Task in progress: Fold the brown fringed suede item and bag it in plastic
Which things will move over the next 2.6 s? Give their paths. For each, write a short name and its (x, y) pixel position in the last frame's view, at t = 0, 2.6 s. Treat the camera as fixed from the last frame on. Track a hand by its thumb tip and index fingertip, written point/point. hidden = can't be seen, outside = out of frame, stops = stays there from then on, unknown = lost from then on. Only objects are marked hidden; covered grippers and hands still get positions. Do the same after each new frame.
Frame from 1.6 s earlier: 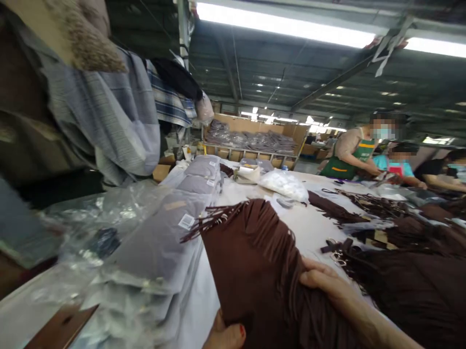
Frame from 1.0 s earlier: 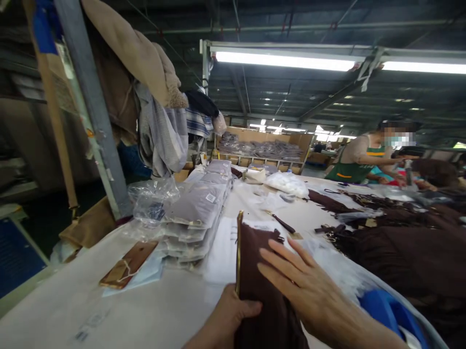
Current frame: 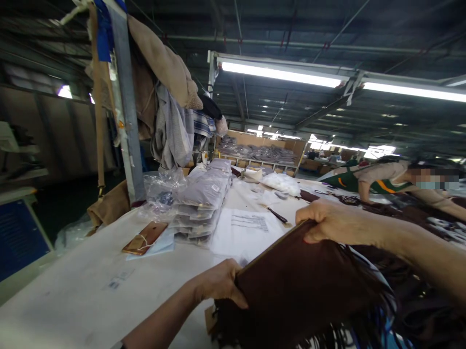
brown fringed suede bag: (299, 291) (246, 305)
left hand: (253, 309)/(249, 303) (274, 346)/(278, 329)
right hand: (310, 242)/(311, 242) (284, 337)/(279, 311)

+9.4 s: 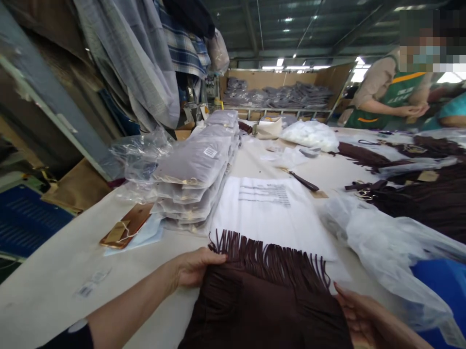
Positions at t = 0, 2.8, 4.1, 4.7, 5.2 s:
brown fringed suede bag: (266, 310) (268, 321) stops
small clear plastic sleeve: hidden hidden outside (282, 322) (258, 308)
right hand: (330, 283)/(320, 301) (420, 250)/(432, 260) outside/(318, 330) (320, 338)/(331, 311) (274, 337)/(266, 299)

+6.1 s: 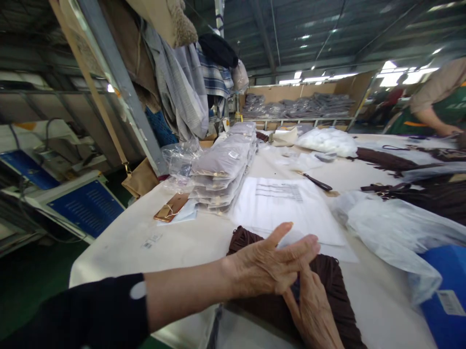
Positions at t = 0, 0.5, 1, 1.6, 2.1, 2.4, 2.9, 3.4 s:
large printed plastic bag: (284, 206) (284, 206) (284, 206) (277, 201) (274, 202) (282, 204) stops
left hand: (291, 273)/(301, 269) (258, 243)/(268, 233) (254, 225)/(258, 218) (255, 215)/(256, 218) (244, 207)/(246, 206) (242, 208)/(241, 205) (239, 204)/(239, 206) (242, 219)/(241, 226)
right hand: (283, 280)/(301, 254) (284, 287)/(283, 262) (291, 230)/(286, 221) (289, 223)/(285, 219) (304, 222)/(299, 218) (341, 231)/(332, 226) (340, 232)/(345, 232) (332, 240)/(334, 251)

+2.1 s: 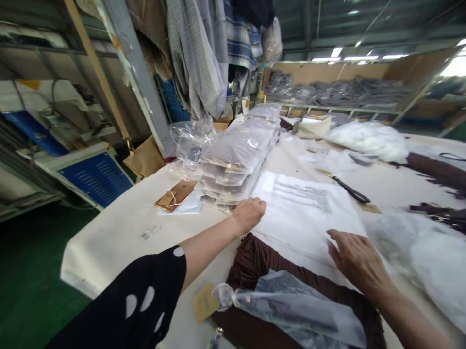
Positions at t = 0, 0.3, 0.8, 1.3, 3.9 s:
large printed plastic bag: (302, 213) (310, 217) (314, 218) (312, 222) (302, 263)
left hand: (259, 210)/(261, 208) (257, 211)/(255, 207) (253, 206)/(252, 207) (256, 226)/(254, 234) (226, 269)/(211, 281)
right hand: (335, 243)/(328, 236) (388, 265)/(374, 255) (394, 273)/(399, 273) (382, 284)/(378, 294) unknown

